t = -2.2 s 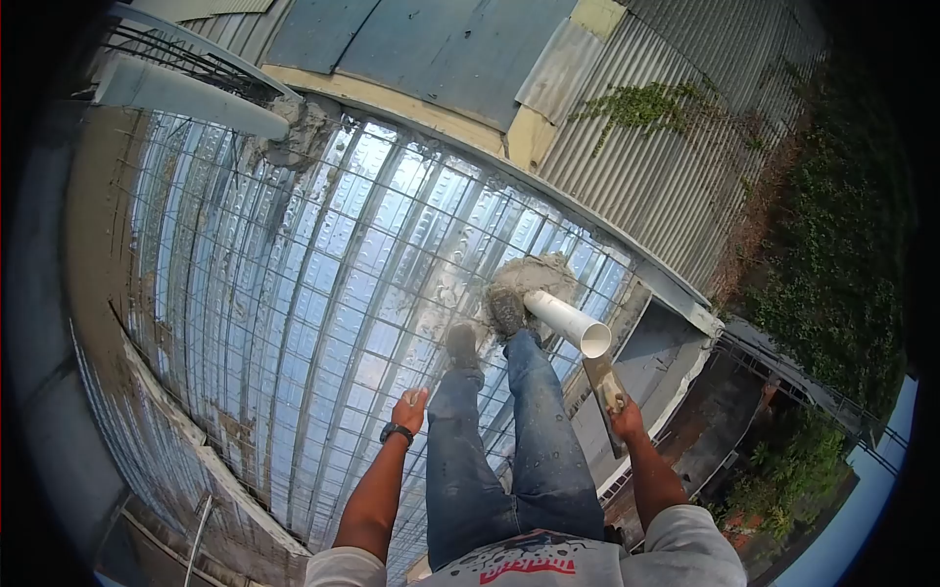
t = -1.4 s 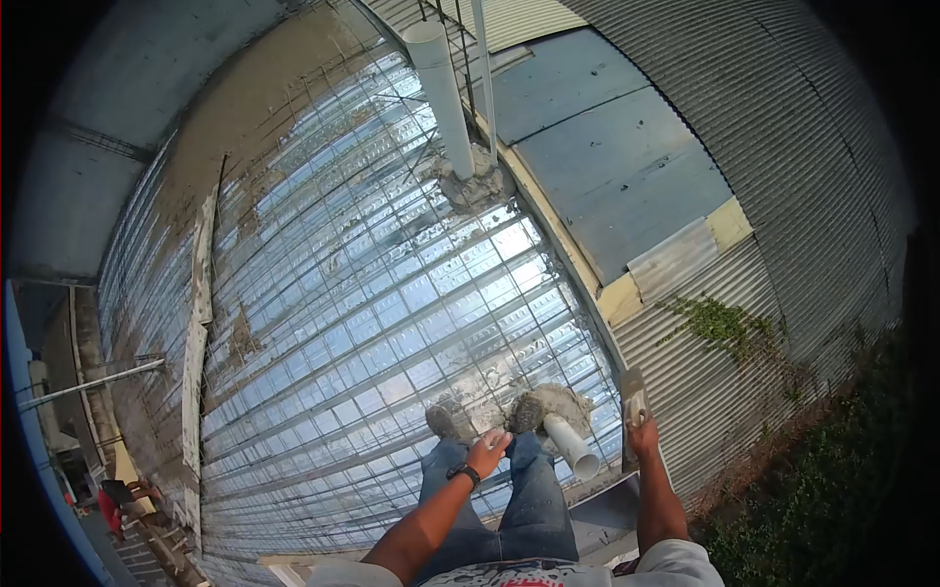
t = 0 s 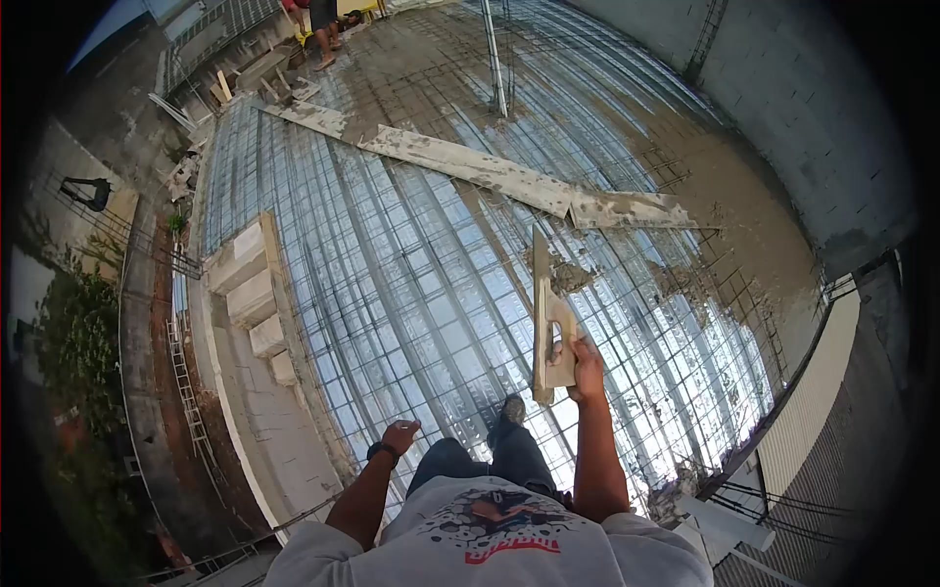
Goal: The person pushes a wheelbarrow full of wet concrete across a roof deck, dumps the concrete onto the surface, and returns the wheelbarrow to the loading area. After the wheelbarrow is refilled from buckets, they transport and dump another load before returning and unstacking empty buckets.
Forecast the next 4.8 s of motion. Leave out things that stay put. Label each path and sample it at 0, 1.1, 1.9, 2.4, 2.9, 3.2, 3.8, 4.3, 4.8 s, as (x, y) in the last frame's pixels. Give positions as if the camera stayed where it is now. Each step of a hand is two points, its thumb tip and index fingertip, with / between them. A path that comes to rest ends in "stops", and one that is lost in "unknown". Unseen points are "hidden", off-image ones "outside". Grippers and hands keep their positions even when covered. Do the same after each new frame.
wooden hand float (trowel): (552, 323) (447, 242) (288, 136) (242, 164) (218, 195) stops
left hand: (418, 420)/(412, 422) (229, 227)/(231, 232) (216, 189)/(218, 202) (198, 176)/(200, 180) (204, 158)/(206, 162) (194, 150)/(197, 154) (168, 131)/(168, 134) (192, 95)/(193, 98) (203, 87)/(205, 86)
right hand: (576, 339)/(566, 333) (399, 218)/(406, 214) (260, 119)/(263, 117) (217, 147)/(218, 145) (208, 159)/(208, 160) (214, 126)/(217, 125) (219, 87)/(224, 86) (222, 80)/(225, 82) (231, 73)/(231, 74)

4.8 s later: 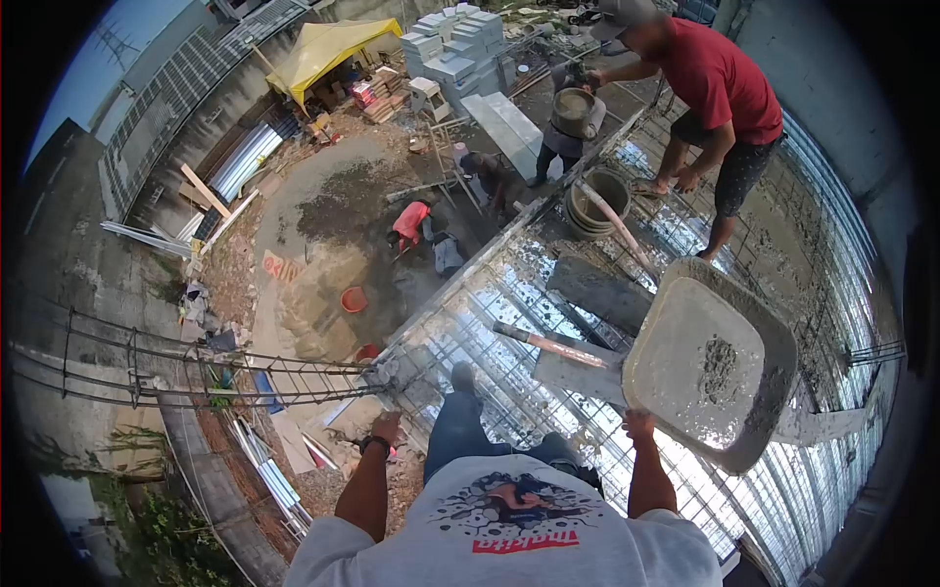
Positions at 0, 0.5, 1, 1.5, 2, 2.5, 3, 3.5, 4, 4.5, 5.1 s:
wheelbarrow with red handles: (711, 364) (711, 364) (711, 364) (709, 360) (714, 354) (714, 366) (737, 378) (761, 390) (782, 410) (808, 425) (842, 431)
left hand: (402, 426)/(398, 414) (437, 281)/(431, 276) (493, 260)/(491, 260) (571, 216)/(577, 203) (591, 208)/(594, 196) (583, 209)/(585, 191) (605, 221)/(601, 206) (652, 237)/(644, 218) (710, 278)/(702, 265) (757, 322)/(747, 312) (809, 362)/(802, 346)
right hand: (627, 407)/(625, 410) (556, 387)/(558, 394) (538, 366)/(537, 379) (517, 346)/(506, 350) (538, 329)/(524, 328) (540, 329)/(524, 328) (581, 361)/(567, 360) (639, 383)/(624, 385) (692, 430)/(679, 429) (746, 470)/(738, 469) (810, 473)/(807, 480)

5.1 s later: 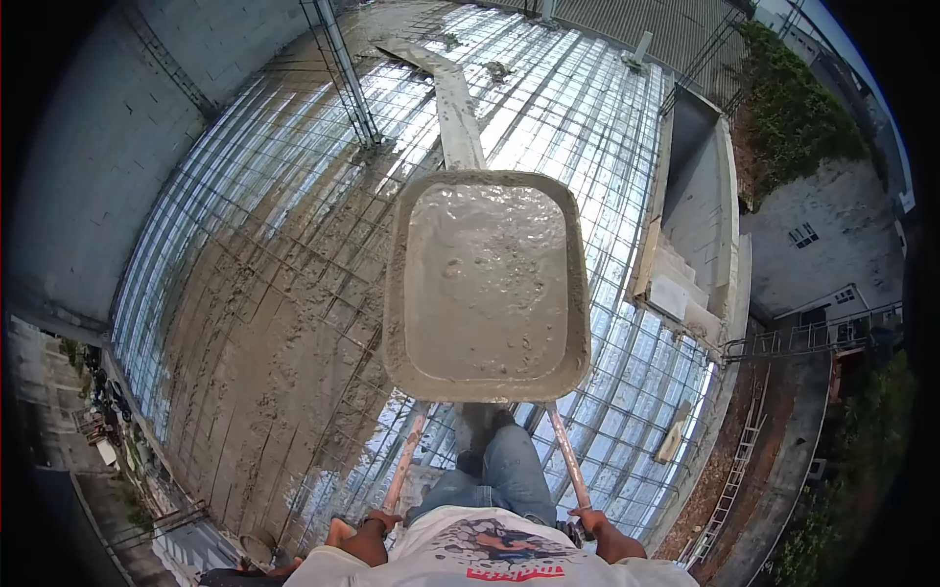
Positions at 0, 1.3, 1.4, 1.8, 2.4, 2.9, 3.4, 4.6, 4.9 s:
wheelbarrow with red handles: (486, 286) (471, 76) (469, 70) (460, 51) (434, 25) (415, 4) (389, 0) outside outside
left hand: (404, 521)/(387, 522) (440, 195)/(429, 210) (438, 184)/(428, 198) (461, 127)/(452, 141) (448, 69)/(444, 78) (449, 36)/(447, 42) (423, 23)/(423, 27) outside outside
right hand: (569, 512)/(580, 523) (572, 143)/(581, 149) (570, 131)/(580, 135) (569, 89)/(574, 94) (527, 33)/(530, 38) (500, 1)/(500, 4) outside outside outside

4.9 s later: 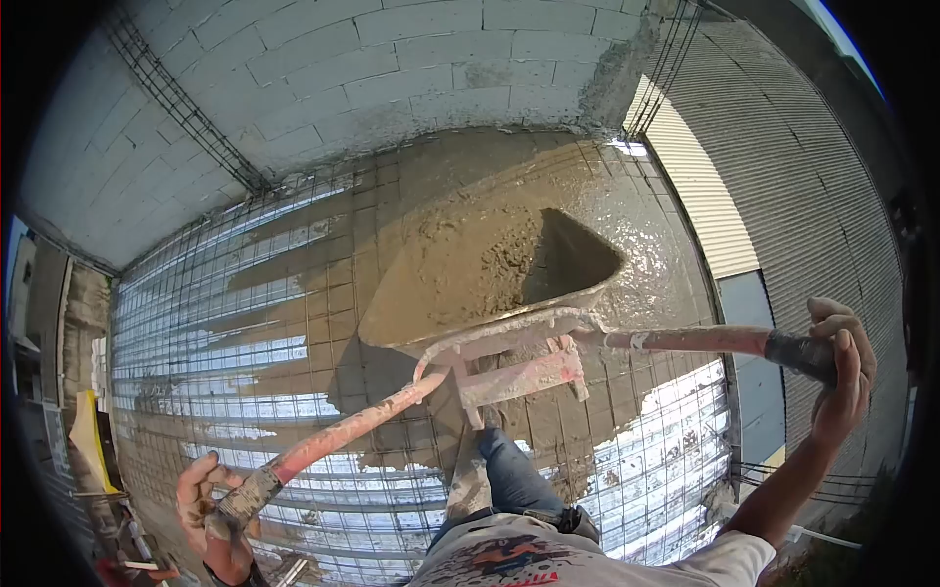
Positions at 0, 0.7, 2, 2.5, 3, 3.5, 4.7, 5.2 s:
wheelbarrow with red handles: (488, 291) (524, 125) (610, 162) outside (613, 135) (510, 126) (365, 577) outside
left hand: (204, 521)/(207, 465) outside outside unknown
right hand: (848, 336)/(823, 326) (727, 7)/(722, 10) (828, 170)/(800, 172) (879, 167)/(855, 163) (868, 215)/(849, 218) (876, 285)/(856, 295) outside outside

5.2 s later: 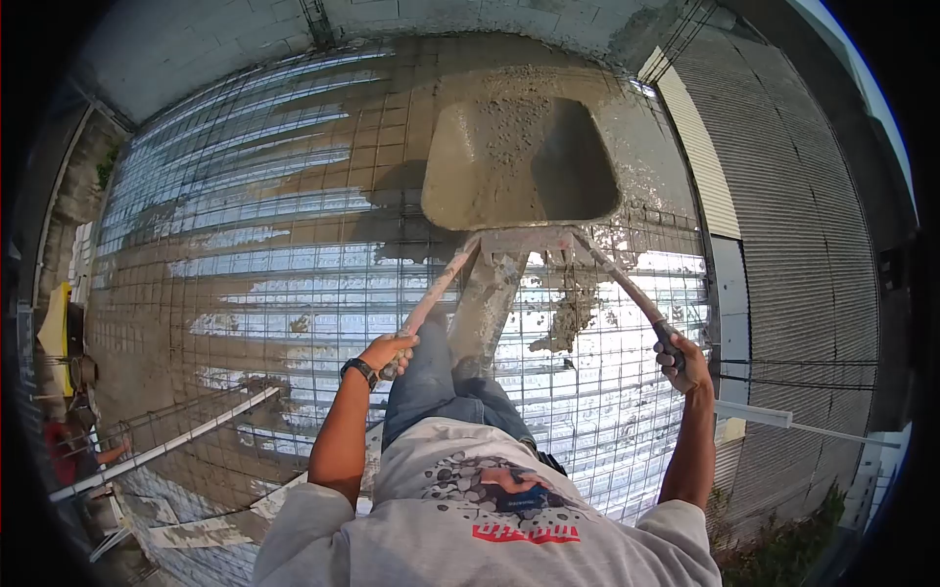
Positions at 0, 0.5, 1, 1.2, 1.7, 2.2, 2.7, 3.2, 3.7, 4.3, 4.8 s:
wheelbarrow with red handles: (519, 166) (419, 331) (348, 488) (324, 532) (267, 580) outside outside outside outside outside (147, 582)
left hand: (417, 339)/(412, 346) (321, 465)/(321, 465) (278, 538)/(279, 530) (271, 556)/(271, 547) (227, 573)/(227, 563) (198, 586)/(196, 578) outside (162, 580)/(161, 574) (150, 577)/(150, 571) (146, 579)/(145, 571) (129, 565)/(129, 561)
right hand: (676, 335)/(664, 330) (538, 537)/(535, 538) outside outside outside outside outside outside outside outside outside

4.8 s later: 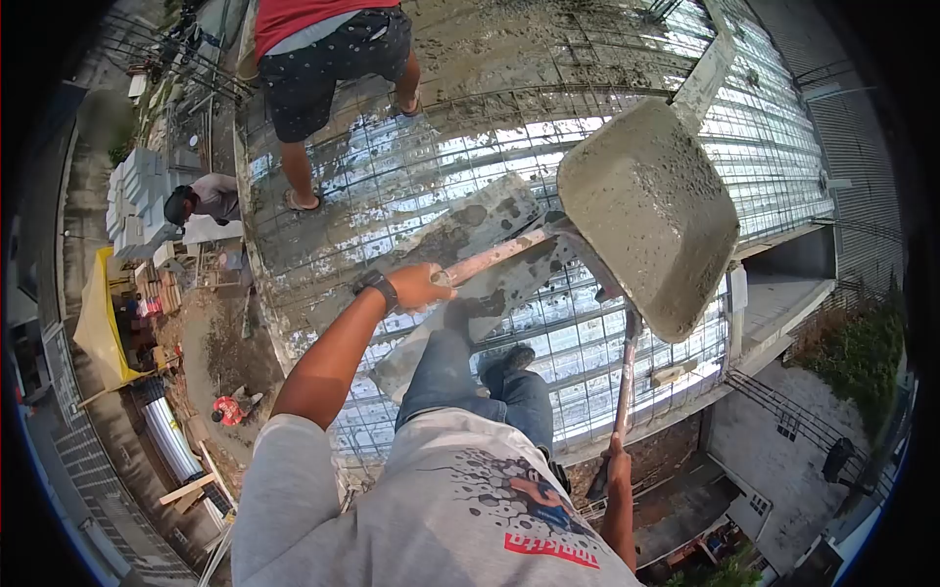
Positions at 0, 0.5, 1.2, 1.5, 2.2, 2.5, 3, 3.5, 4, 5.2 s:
wheelbarrow with red handles: (648, 219) (590, 335) (475, 410) (416, 435) (429, 390) (471, 312) (500, 263) (511, 262) stops
left hand: (455, 296)/(441, 288) (372, 441)/(359, 410) (261, 463)/(259, 443) (227, 478)/(222, 453) (260, 470)/(259, 464) (264, 374)/(255, 354) (266, 365)/(260, 345) (280, 472)/(277, 474) (317, 476)/(318, 465) (260, 451)/(260, 445)
right hand: (617, 435)/(605, 457) (521, 514)/(509, 524) (404, 541)/(389, 547) (361, 551)/(351, 555) (415, 559)/(409, 569) (413, 501)/(398, 509) (378, 425)/(373, 430) (381, 423)/(392, 429) (451, 428)/(464, 434) (365, 499)/(375, 501)

